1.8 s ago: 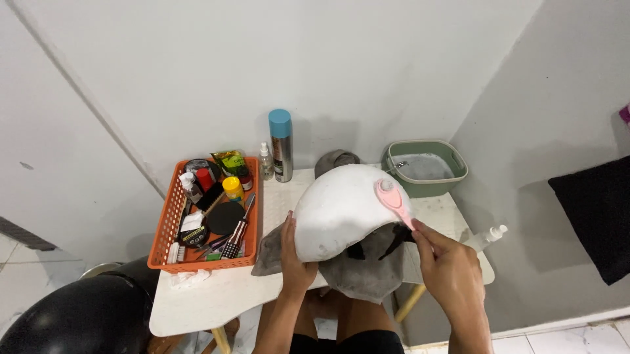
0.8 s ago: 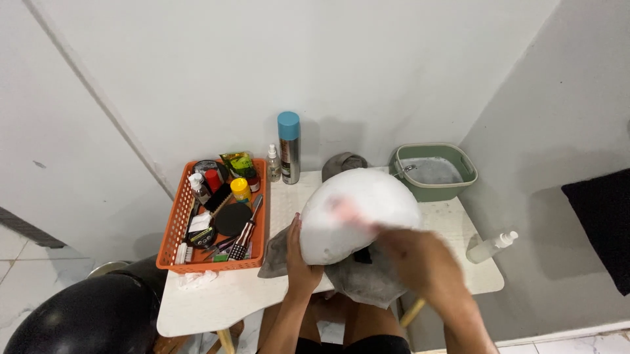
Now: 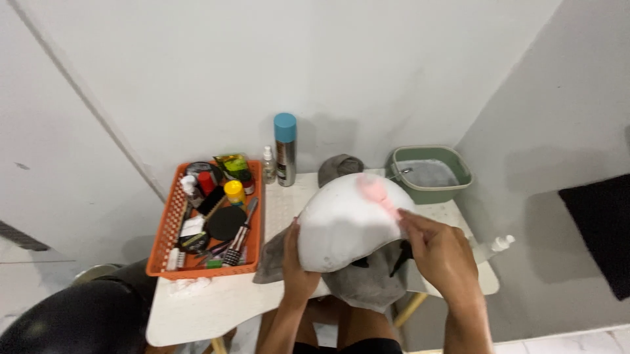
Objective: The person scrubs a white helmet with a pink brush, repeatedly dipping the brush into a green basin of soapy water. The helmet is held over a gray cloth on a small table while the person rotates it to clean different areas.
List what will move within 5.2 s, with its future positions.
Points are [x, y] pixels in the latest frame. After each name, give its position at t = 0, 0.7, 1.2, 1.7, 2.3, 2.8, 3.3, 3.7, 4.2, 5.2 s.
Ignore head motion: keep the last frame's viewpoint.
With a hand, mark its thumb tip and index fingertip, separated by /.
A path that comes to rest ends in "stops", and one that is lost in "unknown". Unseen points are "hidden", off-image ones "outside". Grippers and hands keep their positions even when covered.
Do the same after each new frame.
white helmet: [352, 219] [349, 214] [352, 217] [341, 209] [354, 216] [354, 219] stops
pink brush: [383, 200] [409, 222] [429, 219] [415, 225] [378, 223] [395, 219] [351, 256] [355, 235] [340, 239] [397, 234]
left hand: [327, 254]/[295, 224] [314, 245]/[288, 220] [315, 246]/[290, 220] [309, 245]/[283, 219] [319, 251]/[294, 222] stops
right hand: [406, 231]/[392, 223] [430, 252]/[422, 262] [445, 251]/[437, 243] [433, 253]/[423, 244] [407, 251]/[401, 252] [423, 253]/[406, 248] [382, 262]/[387, 281] [380, 252]/[379, 258] [377, 255]/[365, 241] [419, 264]/[410, 249]

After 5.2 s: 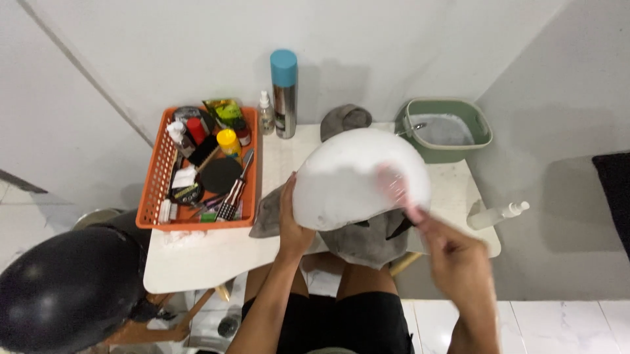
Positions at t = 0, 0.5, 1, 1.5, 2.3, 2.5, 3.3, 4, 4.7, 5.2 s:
pink brush: [402, 195] [381, 207] [407, 192] [426, 177] [436, 179] [402, 204] [409, 198] [464, 166] [457, 117] [467, 137]
right hand: [422, 228]/[414, 212] [418, 227]/[417, 249] [427, 224]/[423, 211] [438, 214]/[435, 213] [450, 215]/[442, 203] [430, 228]/[420, 215] [437, 219]/[426, 205] [475, 203]/[468, 191] [459, 142]/[456, 136] [462, 172]/[463, 159]

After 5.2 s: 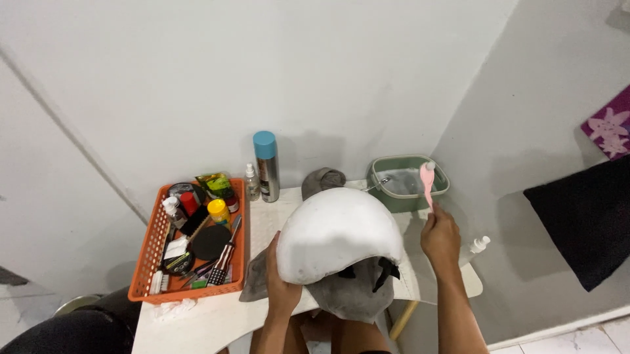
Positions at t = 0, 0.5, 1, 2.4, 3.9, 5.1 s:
pink brush: [428, 186] [371, 228] [385, 219] [368, 224] [339, 238] [338, 242]
right hand: [431, 217]/[430, 205] [401, 269]/[383, 259] [410, 256]/[399, 241] [398, 249]/[395, 238] [370, 252]/[363, 248] [369, 263]/[361, 254]

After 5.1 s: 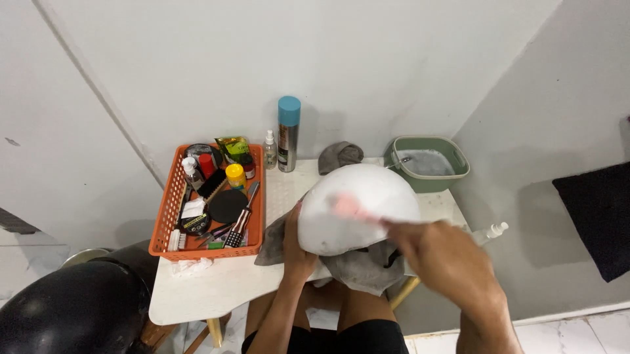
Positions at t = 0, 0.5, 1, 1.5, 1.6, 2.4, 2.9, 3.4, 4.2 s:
pink brush: [361, 213] [394, 196] [417, 196] [422, 208] [423, 212] [426, 230] [428, 221] [441, 160] [433, 153]
right hand: [393, 236]/[383, 228] [421, 228]/[407, 226] [444, 234]/[427, 229] [447, 244]/[435, 235] [449, 244]/[440, 234] [451, 262]/[440, 253] [451, 252]/[443, 242] [458, 178]/[447, 186] [446, 170]/[438, 174]

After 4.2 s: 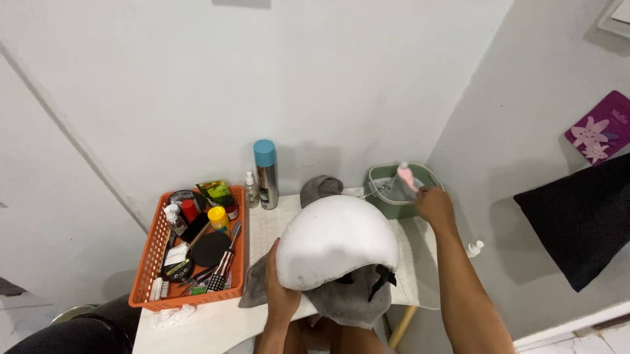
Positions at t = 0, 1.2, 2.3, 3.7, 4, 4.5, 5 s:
pink brush: [408, 180] [383, 240] [373, 269] [360, 280] [388, 268] [381, 274] [374, 275]
right hand: [422, 195]/[417, 199] [412, 273]/[403, 259] [410, 287]/[401, 276] [396, 299]/[382, 281] [414, 294]/[404, 279] stops

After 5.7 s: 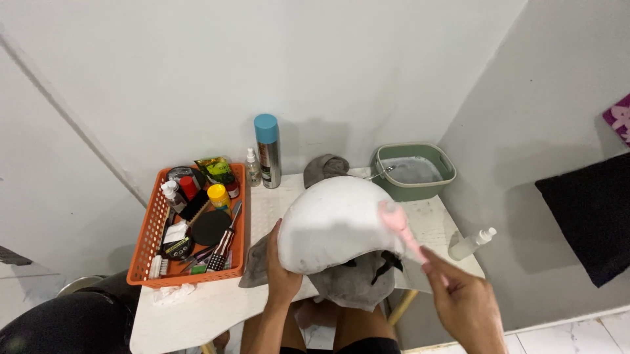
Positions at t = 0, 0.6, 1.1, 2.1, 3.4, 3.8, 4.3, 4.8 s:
pink brush: [405, 232] [379, 257] [389, 246] [401, 232] [400, 229] [368, 257] [380, 248] [391, 241]
right hand: [424, 273]/[415, 260] [412, 282]/[401, 272] [416, 281]/[407, 262] [421, 272]/[413, 258] [415, 268]/[415, 251] [401, 276]/[404, 277] [409, 278]/[405, 260] [414, 273]/[411, 253]

